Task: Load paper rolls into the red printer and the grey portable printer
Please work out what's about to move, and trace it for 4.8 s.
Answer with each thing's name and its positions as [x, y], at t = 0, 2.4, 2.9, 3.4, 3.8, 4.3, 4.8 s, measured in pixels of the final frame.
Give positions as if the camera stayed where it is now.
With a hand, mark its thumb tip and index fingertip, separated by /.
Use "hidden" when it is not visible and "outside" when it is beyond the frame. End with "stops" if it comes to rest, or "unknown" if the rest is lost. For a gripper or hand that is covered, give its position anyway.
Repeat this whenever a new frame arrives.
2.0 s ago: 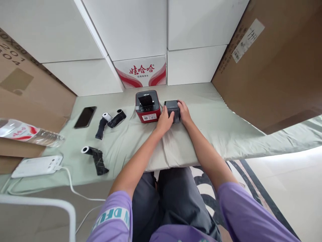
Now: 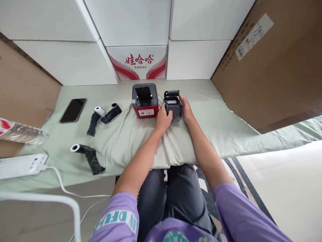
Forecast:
black paper roll with white core: [80, 149] [80, 149] [123, 120] [175, 86] [172, 98] [173, 101] hidden
thin white paper roll with black tail: [172, 102] [103, 118] [114, 124] stops
left hand: [170, 110]/[166, 102] [171, 110]/[167, 101] [170, 110]/[167, 101] [171, 110]/[168, 101] [170, 112]/[167, 102] [170, 111]/[167, 100] [169, 111]/[172, 102]
right hand: [185, 95]/[177, 91] [108, 119]/[102, 117] [74, 154]/[74, 147] [171, 88]/[174, 85] [174, 101]/[174, 96] [176, 89]/[176, 84] [174, 100]/[172, 95]

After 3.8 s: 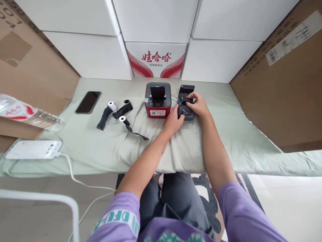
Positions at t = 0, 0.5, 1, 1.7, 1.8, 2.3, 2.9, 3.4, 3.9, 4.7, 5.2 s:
black paper roll with mottled tail: hidden hidden hidden hidden hidden hidden hidden [162, 92] [102, 115] [115, 125] [115, 125]
left hand: [182, 115]/[179, 104] [182, 114]/[180, 102] [181, 114]/[186, 105] [171, 109]/[174, 103] [153, 100]/[155, 95] [145, 99]/[142, 94] [154, 93]/[158, 91] [156, 95]/[159, 90] [112, 114]/[103, 109] [131, 105]/[132, 99] [160, 95]/[163, 90]
right hand: [187, 103]/[187, 99] [191, 92]/[192, 86] [188, 102]/[186, 97] [197, 98]/[195, 94] [198, 97]/[196, 95] stops

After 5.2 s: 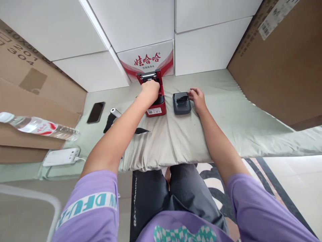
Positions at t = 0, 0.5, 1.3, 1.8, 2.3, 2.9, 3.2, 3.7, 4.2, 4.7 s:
left hand: [155, 94]/[156, 89] [157, 97]/[159, 93] [151, 83]/[152, 75] [151, 86]/[154, 93] [153, 85]/[153, 92] [155, 91]/[156, 97] [172, 104]/[174, 104] [178, 113]/[174, 99] stops

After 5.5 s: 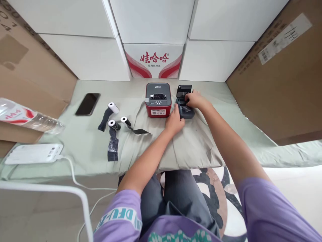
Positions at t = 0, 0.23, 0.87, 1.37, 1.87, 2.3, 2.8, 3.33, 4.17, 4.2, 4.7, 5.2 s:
grey portable printer: [185, 106] [185, 105] [186, 105] [186, 105] [186, 105] [186, 105] [188, 98] [191, 91] [190, 104] [190, 104] [189, 103] [184, 107]
black paper roll with white core: [184, 102] [185, 100] [132, 108] [133, 110] stops
white paper roll with black tail: [113, 108] [113, 108] [113, 108] [113, 108] [111, 107] [120, 100] [164, 86] [170, 78] [165, 79] [165, 79] [166, 80] [193, 92]
left hand: [181, 119]/[177, 103] [182, 119]/[176, 103] [182, 119]/[178, 104] [182, 118]/[177, 104] [182, 118]/[177, 104] [182, 118]/[178, 104] [184, 116]/[184, 112] [185, 116]/[184, 106] [184, 118]/[184, 109] [184, 118]/[184, 109] [186, 116]/[185, 108] [183, 118]/[179, 102]
right hand: [186, 105]/[185, 102] [189, 102]/[187, 99] [138, 107]/[128, 106] [138, 107]/[131, 108] [118, 107]/[108, 104] [125, 104]/[110, 100] [171, 79]/[162, 72] [174, 66]/[163, 71] [169, 71]/[159, 68] [169, 71]/[159, 68] [166, 70]/[158, 74] [190, 98]/[187, 91]

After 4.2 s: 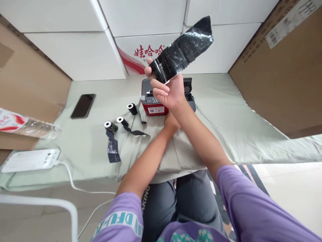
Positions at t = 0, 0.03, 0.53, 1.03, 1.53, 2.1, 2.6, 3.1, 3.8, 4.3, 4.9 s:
grey portable printer: [190, 99] [190, 99] [189, 98] [183, 103] [186, 101] [186, 100] [186, 103] stops
white paper roll with black tail: [159, 71] [159, 72] [160, 73] [192, 85] [185, 93] [185, 97] hidden hidden hidden hidden hidden
left hand: [184, 115]/[184, 105] [184, 115]/[184, 105] [186, 112]/[185, 103] [183, 115]/[178, 98] stops
right hand: [163, 63]/[151, 60] [163, 62]/[151, 59] [160, 62]/[151, 67] [189, 91]/[185, 85] [186, 97]/[182, 92] [194, 74]/[192, 70] [191, 80]/[188, 83] [180, 91]/[181, 91] [185, 100]/[185, 91] [186, 102]/[189, 95] [186, 100]/[189, 96]

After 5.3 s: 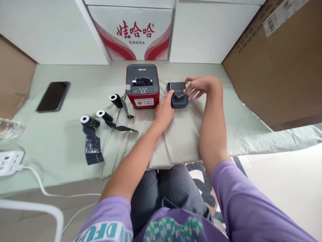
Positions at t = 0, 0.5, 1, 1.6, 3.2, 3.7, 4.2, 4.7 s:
right hand: [178, 90]/[182, 87] [178, 92]/[181, 88] [180, 93]/[181, 87] [181, 93]/[181, 86] [119, 95]/[115, 94] [112, 106]/[117, 94] [108, 108]/[120, 95] [107, 109]/[120, 95]

